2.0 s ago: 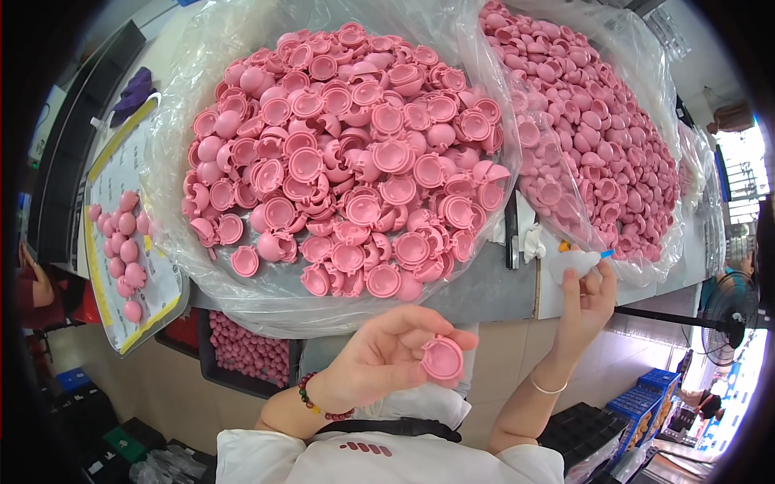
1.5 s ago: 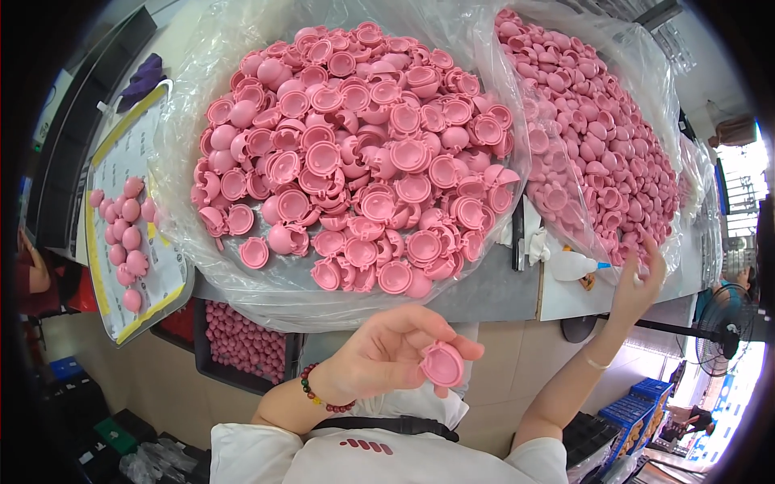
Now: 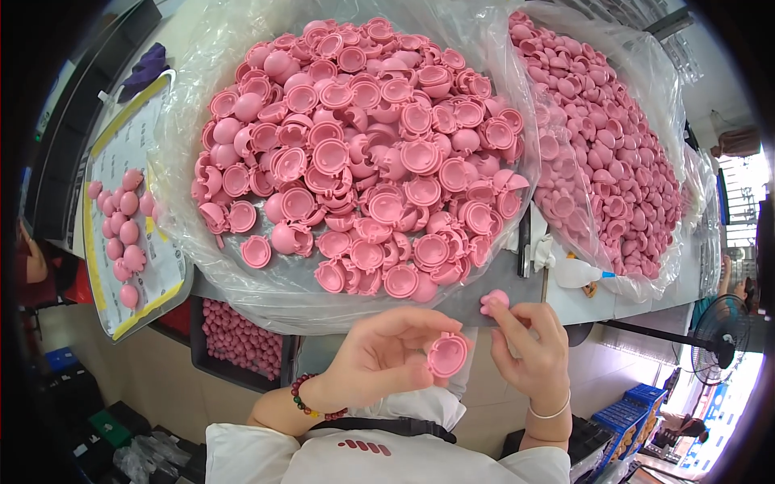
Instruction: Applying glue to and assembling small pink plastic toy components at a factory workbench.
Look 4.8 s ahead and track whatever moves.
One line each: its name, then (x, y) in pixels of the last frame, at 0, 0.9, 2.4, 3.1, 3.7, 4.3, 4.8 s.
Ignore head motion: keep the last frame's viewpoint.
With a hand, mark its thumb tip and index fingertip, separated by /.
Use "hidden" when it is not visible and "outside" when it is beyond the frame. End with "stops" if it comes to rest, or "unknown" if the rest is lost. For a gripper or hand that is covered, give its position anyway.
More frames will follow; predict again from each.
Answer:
pink plastic half shell: (447, 355) (468, 362) (466, 365) (467, 371) (463, 349) (460, 364) (472, 368)
small pink plastic cap: (494, 302) (479, 362) (476, 368) (478, 372) hidden hidden hidden
crumpled white tissue: (545, 252) (545, 252) (545, 252) (545, 252) (545, 252) (545, 252) (536, 357)
left hand: (434, 378)/(451, 324) (459, 382)/(467, 338) (471, 387)/(477, 350) (470, 404)/(481, 348) (424, 332)/(477, 345) (441, 397)/(457, 343) (453, 404)/(467, 347)
right hand: (512, 330)/(503, 304) (468, 366)/(487, 345) (473, 369)/(490, 370) (474, 375)/(492, 380) (565, 280)/(590, 258) (536, 284)/(551, 256) (521, 365)/(536, 364)

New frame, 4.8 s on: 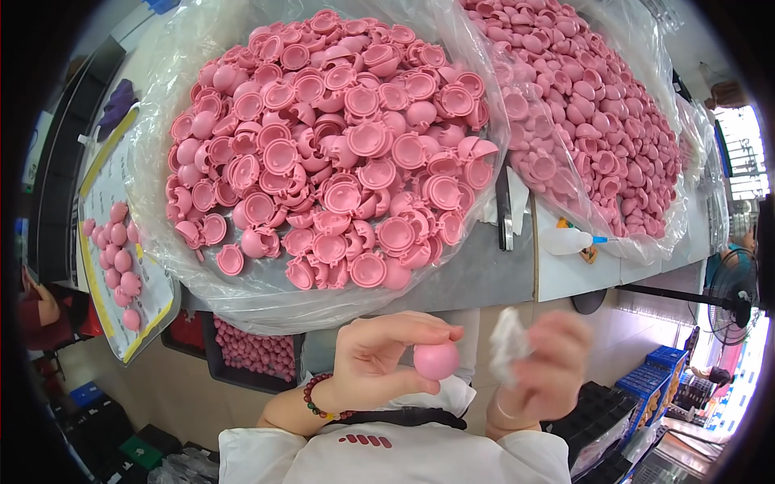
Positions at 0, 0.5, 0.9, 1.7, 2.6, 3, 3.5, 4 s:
pink plastic half shell: (436, 359) (429, 364) (272, 349) (130, 242) stops
glue bottle with blue nozzle: (566, 241) (566, 241) (566, 241) (568, 238) (527, 396) (531, 396) (542, 392) (536, 384)
crumpled white tissue: (509, 344) (472, 357) (529, 244) stops
pink plastic half shell: (230, 259) (230, 259) (230, 259) (226, 261) (444, 347) (444, 349) (446, 353) (441, 342)
left hand: (435, 396)/(443, 334) (424, 405)/(431, 333) (274, 375)/(255, 297) (232, 267)/(220, 251) (433, 378)/(432, 321) (434, 383)/(430, 324) (436, 393)/(432, 330) (439, 367)/(435, 327)
right hand: (508, 349)/(521, 348) (474, 374)/(474, 377) (534, 268)/(544, 236) (564, 246)/(583, 230) (526, 455)/(515, 366) (529, 451)/(516, 362) (536, 452)/(527, 357) (534, 440)/(533, 347)

